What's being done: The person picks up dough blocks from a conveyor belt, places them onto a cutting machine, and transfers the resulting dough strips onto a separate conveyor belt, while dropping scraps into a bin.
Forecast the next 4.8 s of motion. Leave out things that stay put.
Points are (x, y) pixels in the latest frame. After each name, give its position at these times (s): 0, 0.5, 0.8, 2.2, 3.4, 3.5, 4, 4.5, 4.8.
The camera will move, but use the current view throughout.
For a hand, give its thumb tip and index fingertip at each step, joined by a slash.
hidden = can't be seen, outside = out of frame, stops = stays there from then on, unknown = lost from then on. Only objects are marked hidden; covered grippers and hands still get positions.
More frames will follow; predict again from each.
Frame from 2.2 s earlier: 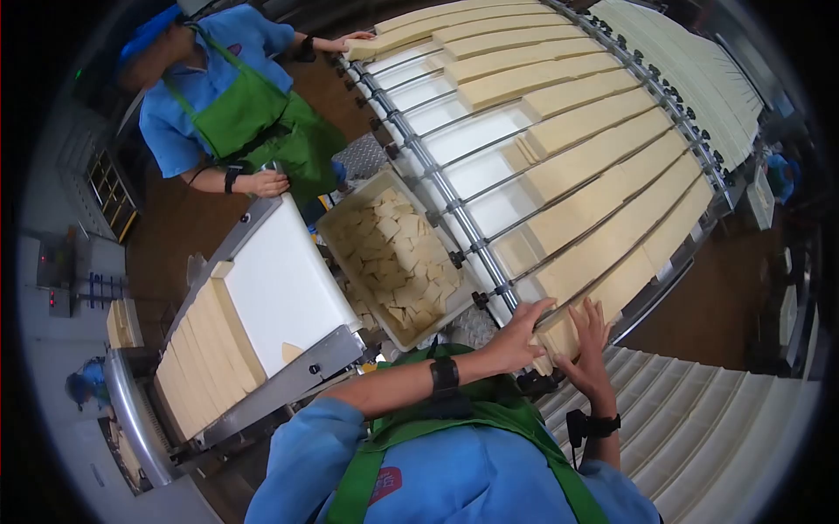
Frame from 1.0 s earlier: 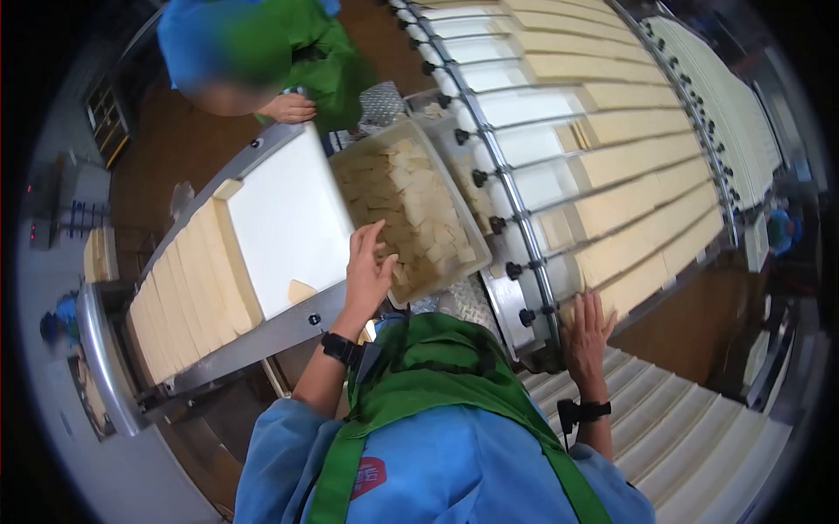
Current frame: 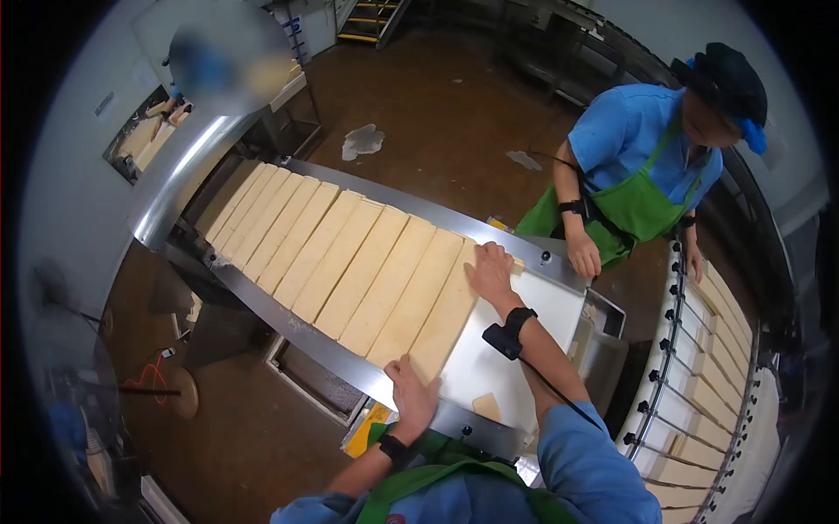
long pale dough block: (447, 314) (476, 323) (514, 341) (688, 411) (696, 420) stops
long pale dough block: (388, 284) (388, 284) (388, 284) (388, 284) (388, 284) (388, 284) (433, 307) (508, 332) (513, 335)
left hand: (437, 380)/(406, 356) (450, 382)/(426, 352) (465, 379)/(452, 336) (672, 399)/(678, 376) (412, 378)/(390, 363) (411, 374)/(383, 355) (428, 369)/(396, 346) (467, 368)/(451, 334) (458, 366)/(448, 327)
right hand: (464, 267)/(474, 248) (501, 283)/(519, 276) (555, 319)/(572, 315) (689, 413)/(702, 416) (501, 305)/(504, 283) (472, 280)/(476, 258) (450, 258)/(461, 244) (550, 311)/(566, 307) (553, 321)/(565, 320)

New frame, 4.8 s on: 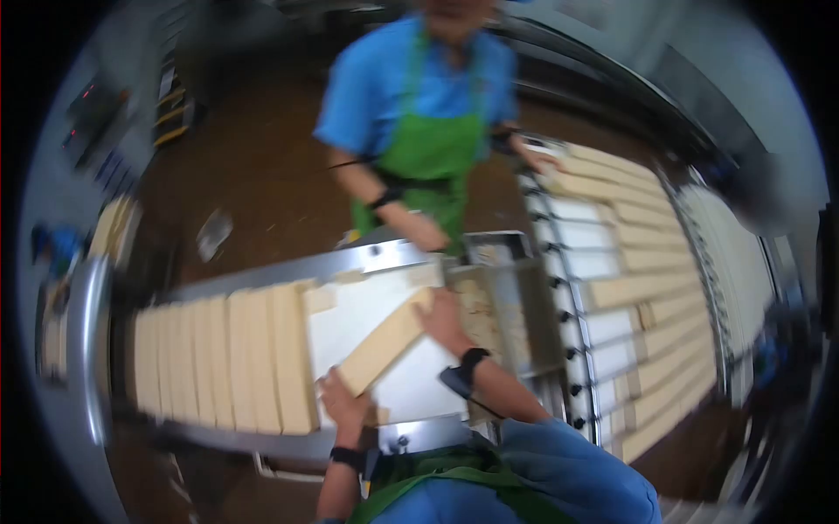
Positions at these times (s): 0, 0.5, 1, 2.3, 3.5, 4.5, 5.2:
long pale dough block: (385, 341) (580, 337) (616, 325) (639, 320) stops
left hand: (365, 393)/(331, 367) (522, 361)/(528, 330) (597, 349)/(602, 311) (549, 335)/(557, 310) (450, 436)/(448, 438) (388, 434)/(390, 437) (343, 416)/(306, 417)
right hand: (415, 305)/(427, 296) (618, 322)/(629, 317) (628, 306)/(635, 313) (595, 336)/(597, 324) (594, 335)/(588, 328) (590, 327)/(597, 300) (334, 320)/(324, 301)

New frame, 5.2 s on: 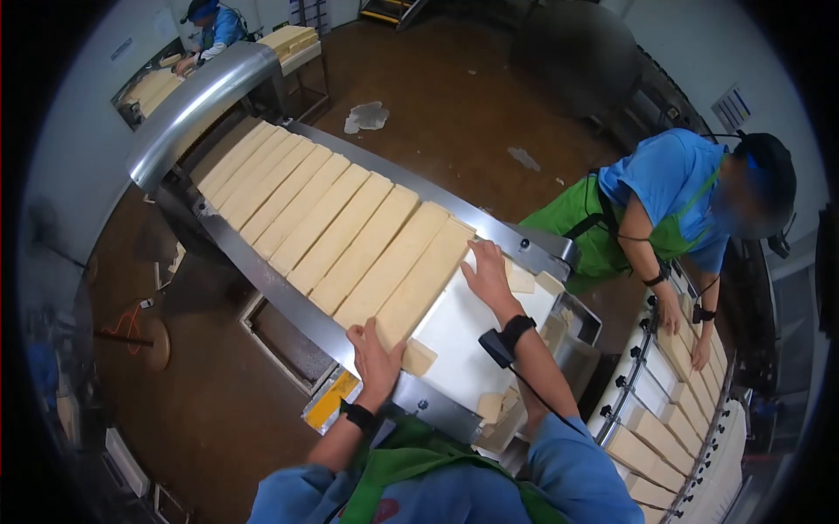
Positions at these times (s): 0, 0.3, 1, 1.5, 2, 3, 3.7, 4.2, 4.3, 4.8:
long pale dough block: (422, 284) (419, 283) (481, 315) (606, 423) (618, 477) (632, 484) stops
left hand: (401, 344)/(371, 319) (405, 347)/(375, 319) (431, 350)/(417, 302) (533, 412)/(555, 382) (606, 477)/(620, 457) (565, 425)/(579, 411) (489, 423)/(506, 403) (512, 446)/(531, 436) (509, 443)/(522, 431) (485, 440)/(492, 431)
right hand: (464, 266)/(470, 246) (446, 240)/(457, 224) (522, 302)/(540, 297) (623, 429)/(636, 430) (627, 476)/(628, 480) (592, 468)/(604, 462) stops

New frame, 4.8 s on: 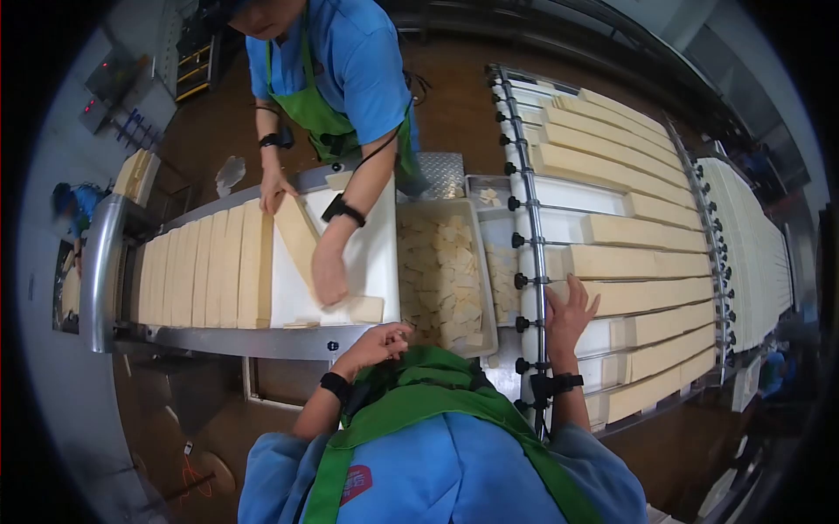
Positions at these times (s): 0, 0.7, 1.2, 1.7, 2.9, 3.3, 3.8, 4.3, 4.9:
long pale dough block: (256, 263) (256, 263) (256, 263) (256, 261) (333, 237) (506, 284) (585, 342) (615, 344) (612, 345)
left hand: (406, 345)/(411, 333) (341, 329)/(344, 319) (275, 315)/(244, 311) (278, 317)/(248, 313) (315, 295)/(291, 267) (426, 302)/(434, 259) (545, 354)/(556, 326) (571, 348)/(579, 325) (571, 350)/(578, 324)
right hand: (552, 303)/(549, 289) (546, 294)/(560, 269) (291, 237)/(285, 217) (266, 216)/(269, 200) (359, 209)/(378, 196) (557, 284)/(582, 282) (619, 318)/(627, 326) (618, 336)/(640, 334) (636, 327)/(651, 328)

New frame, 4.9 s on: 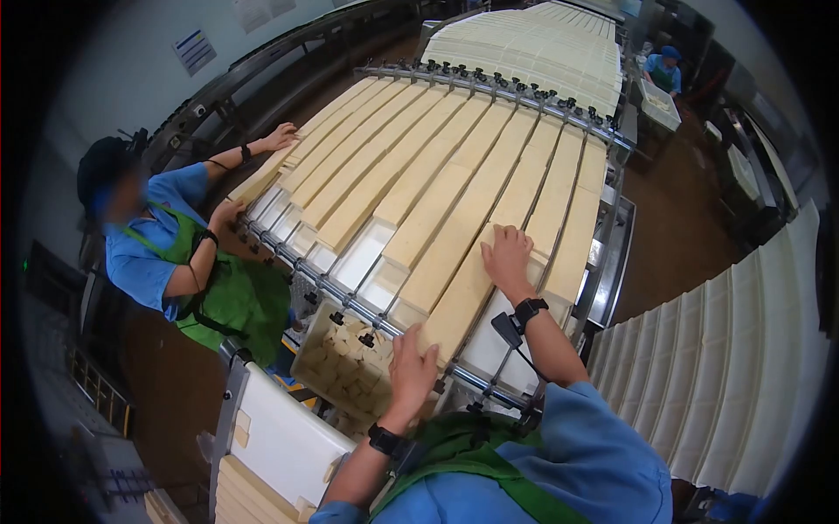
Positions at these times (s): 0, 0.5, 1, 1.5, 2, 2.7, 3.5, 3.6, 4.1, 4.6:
long pale dough block: (467, 297) (460, 300) (449, 316) (453, 313) (463, 299) (460, 283) hidden hidden hidden hidden
long pale dough block: (260, 491) (260, 491) (260, 491) (260, 491) (260, 491) (260, 491) (260, 491) (260, 491) (286, 459) (282, 435)
left hand: (435, 348)/(418, 325) (431, 348)/(416, 325) (414, 367)/(402, 345) (418, 363)/(409, 340) (434, 343)/(422, 321) (408, 359)/(401, 322) (306, 503)/(293, 518) (303, 500)/(289, 515) (302, 497)/(288, 511) (296, 478)/(274, 488)
right hand: (483, 245)/(497, 228) (479, 241)/(494, 228) (464, 258)/(485, 254) (463, 249)/(490, 238) (476, 248)/(501, 231) (443, 344)/(433, 308) (254, 458)/(238, 449) (244, 459)/(230, 449) (234, 457)/(224, 441) (247, 406)/(245, 389)

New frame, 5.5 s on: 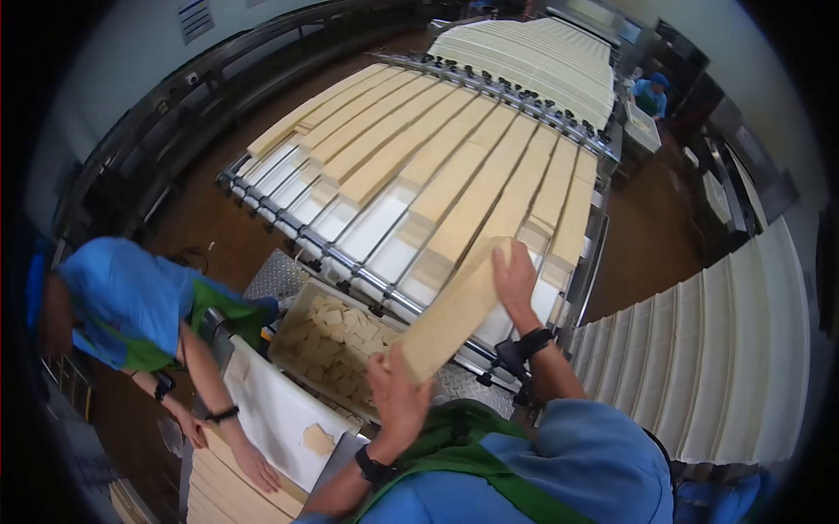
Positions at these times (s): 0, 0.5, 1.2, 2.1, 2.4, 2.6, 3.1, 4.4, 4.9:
long pale dough block: (455, 312) (525, 297) (547, 266) (352, 347) stops
long pale dough block: (240, 491) (240, 491) (240, 491) (240, 491) (240, 491) (252, 463) (261, 451) (526, 332) (534, 328)
left hand: (424, 380)/(395, 342) (488, 352)/(476, 326) (491, 331)/(485, 299) (289, 467)/(267, 468) (288, 497)/(274, 513) (287, 494)/(272, 511) (290, 485)/(271, 499) (502, 396)/(489, 358) (519, 381)/(506, 357)
right hand: (494, 250)/(507, 239) (510, 249)/(527, 248) (514, 289)/(526, 266) (365, 361)/(342, 332) (233, 446)/(218, 434) (214, 446)/(204, 434) (217, 428)/(213, 411) (560, 270)/(561, 268) (544, 268)/(555, 266)

